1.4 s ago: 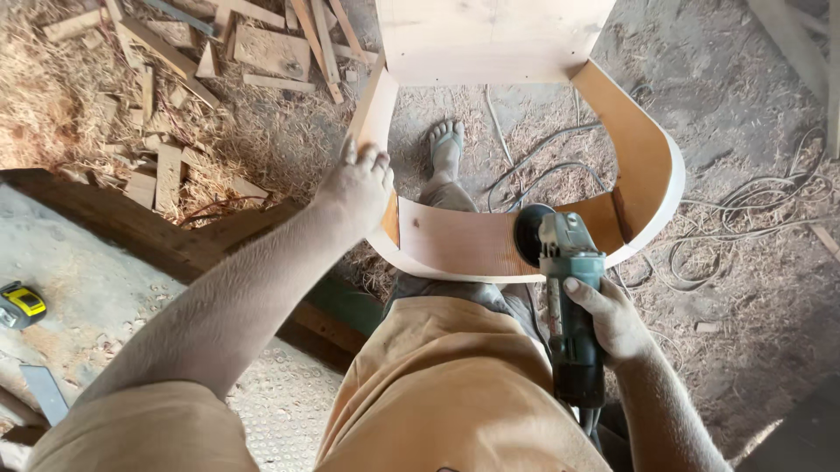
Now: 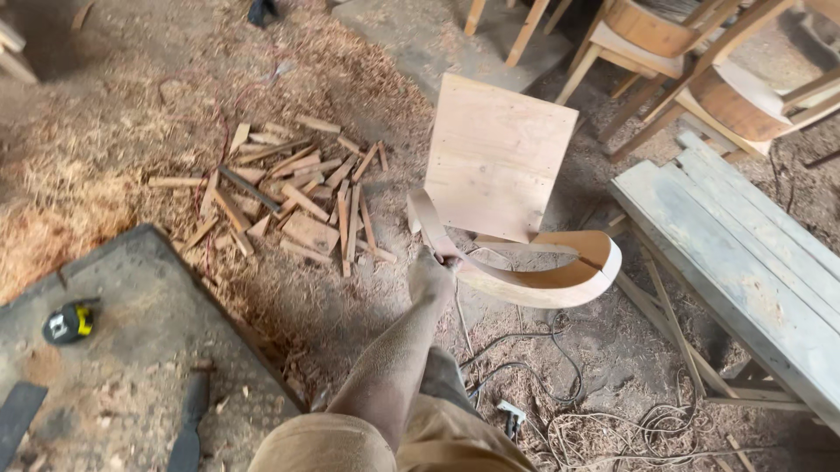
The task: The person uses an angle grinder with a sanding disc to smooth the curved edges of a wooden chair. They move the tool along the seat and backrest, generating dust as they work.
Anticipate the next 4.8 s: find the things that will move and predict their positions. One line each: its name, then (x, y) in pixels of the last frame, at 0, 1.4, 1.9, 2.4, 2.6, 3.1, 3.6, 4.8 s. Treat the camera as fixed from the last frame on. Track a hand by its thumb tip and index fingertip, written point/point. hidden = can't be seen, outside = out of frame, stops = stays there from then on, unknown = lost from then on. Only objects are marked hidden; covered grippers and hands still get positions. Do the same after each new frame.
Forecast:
wooden chair frame with curved backrest: (488, 190) (480, 184) (477, 180) (474, 178) (473, 174) (488, 182) (501, 180) (513, 192)
green angle grinder: hidden hidden hidden hidden outside outside (681, 455) (612, 328)
left hand: (455, 262)/(447, 260) (443, 272)/(430, 272) (439, 267)/(423, 268) (437, 268)/(425, 268) (431, 271)/(418, 272) (438, 284)/(426, 289) (444, 287)/(430, 281) (471, 323)/(449, 315)

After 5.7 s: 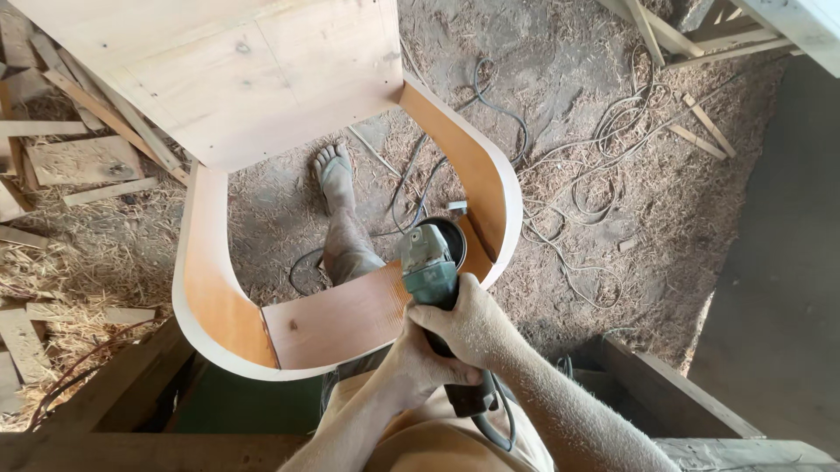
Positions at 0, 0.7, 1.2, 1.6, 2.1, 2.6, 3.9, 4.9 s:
green angle grinder: (434, 282) (440, 268) (427, 280) (437, 266) (426, 277) (432, 269) (429, 272) (405, 300)
left hand: (478, 376)/(449, 307) (482, 351)/(470, 304) (477, 359)/(464, 310) (481, 346)/(456, 298) (476, 350)/(452, 310) (478, 349)/(471, 306) (475, 350)/(466, 310) (464, 364)/(462, 340)
right hand: (414, 315)/(449, 296) (418, 294)/(461, 287) (410, 308)/(437, 301) (418, 295)/(446, 296) (409, 305)/(428, 306) (412, 297)/(449, 289) (407, 301)/(440, 298) (391, 325)/(404, 328)

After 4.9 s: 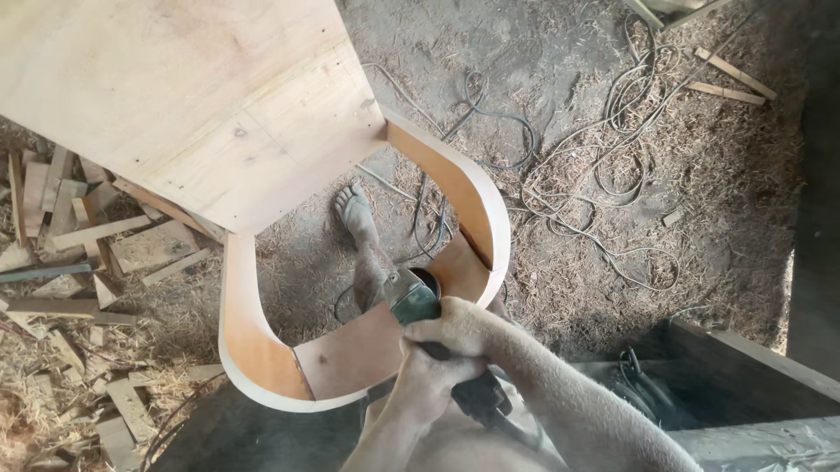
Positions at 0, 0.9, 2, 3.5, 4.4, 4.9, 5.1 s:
green angle grinder: (420, 308) (431, 299) (430, 296) (418, 325) (429, 304) (423, 311) (417, 319)
left hand: (479, 361)/(476, 339) (489, 363)/(482, 335) (483, 365)/(473, 319) (477, 392)/(473, 366) (482, 377)/(462, 330) (480, 391)/(452, 362) (488, 381)/(448, 336)
right hand: (410, 333)/(429, 334) (419, 326)/(436, 322) (414, 324)/(438, 320) (405, 354)/(424, 351) (416, 329)/(433, 305) (410, 340)/(427, 334) (404, 349)/(419, 347)

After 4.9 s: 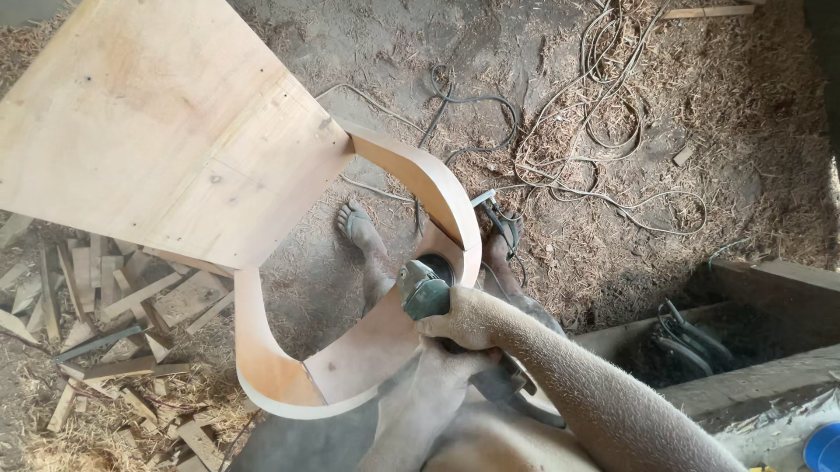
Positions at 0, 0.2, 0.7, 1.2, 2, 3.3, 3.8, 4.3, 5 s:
green angle grinder: (428, 299) (421, 306) (431, 296) (431, 309) (437, 298) (440, 290) (431, 308) (438, 282) (427, 290)
left hand: (490, 362)/(465, 342) (491, 349)/(452, 317) (497, 357)/(479, 318) (500, 363)/(476, 326) (505, 358)/(483, 318) (506, 355)/(489, 317) (502, 359)/(478, 330) (502, 347)/(490, 310) (491, 353)/(476, 313)
right hand: (422, 329)/(442, 322) (416, 337)/(435, 335) (420, 332)/(450, 312) (423, 340)/(452, 325) (428, 332)/(465, 315) (431, 325)/(460, 302) (425, 339)/(449, 331) (429, 318)/(460, 304) (420, 323)/(447, 313)

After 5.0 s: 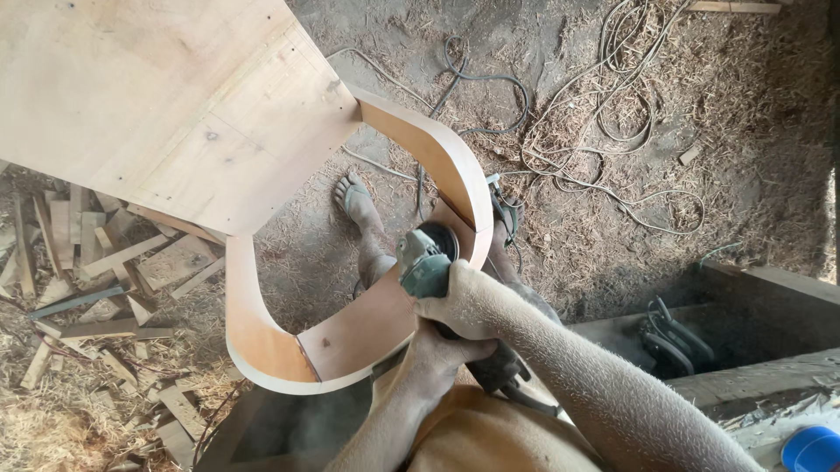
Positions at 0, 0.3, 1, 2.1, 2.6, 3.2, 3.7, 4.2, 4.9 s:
green angle grinder: (429, 275) (433, 265) (432, 270) (442, 256) (440, 277) (444, 250) (445, 259) (445, 248) (447, 257)
left hand: (493, 346)/(478, 303) (489, 333)/(470, 288) (496, 331)/(480, 296) (504, 319)/(482, 279) (505, 319)/(462, 293) (500, 313)/(478, 265) (512, 312)/(484, 281) (501, 309)/(496, 276) (511, 306)/(462, 284)
right hand: (419, 309)/(446, 300) (420, 299)/(447, 290) (423, 300)/(450, 299) (432, 288)/(459, 282) (431, 295)/(447, 300) (433, 279)/(475, 262) (438, 284)/(455, 288) (439, 277)/(469, 263) (441, 276)/(452, 281)

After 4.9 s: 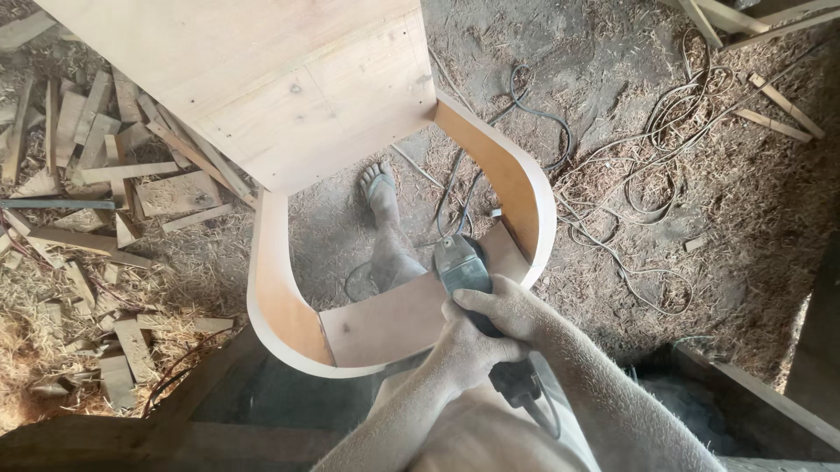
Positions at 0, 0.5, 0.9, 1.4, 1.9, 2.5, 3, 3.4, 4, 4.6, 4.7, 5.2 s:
green angle grinder: (467, 279) (442, 295) (475, 264) (470, 271) (448, 292) (464, 286) (510, 272) (450, 319) (504, 290) (487, 304) (476, 312) (468, 318)
left hand: (523, 344)/(471, 308) (495, 361)/(471, 318) (516, 340)/(493, 297) (521, 338)/(484, 301) (504, 351)/(454, 319) (529, 342)/(502, 309) (563, 360)/(566, 298) (522, 381)/(458, 339) (554, 369)/(551, 313) (541, 382)/(514, 332) (533, 386)/(485, 341) (532, 384)/(494, 345)
right hand: (460, 297)/(462, 302) (432, 320)/(459, 315) (456, 291)/(492, 291) (456, 293)/(476, 295) (442, 307)/(442, 316) (460, 308)/(469, 314) (503, 300)/(532, 284) (456, 332)/(459, 331) (500, 314)/(529, 307) (486, 318)/(496, 319) (473, 324)/(477, 325) (467, 336)/(472, 335)

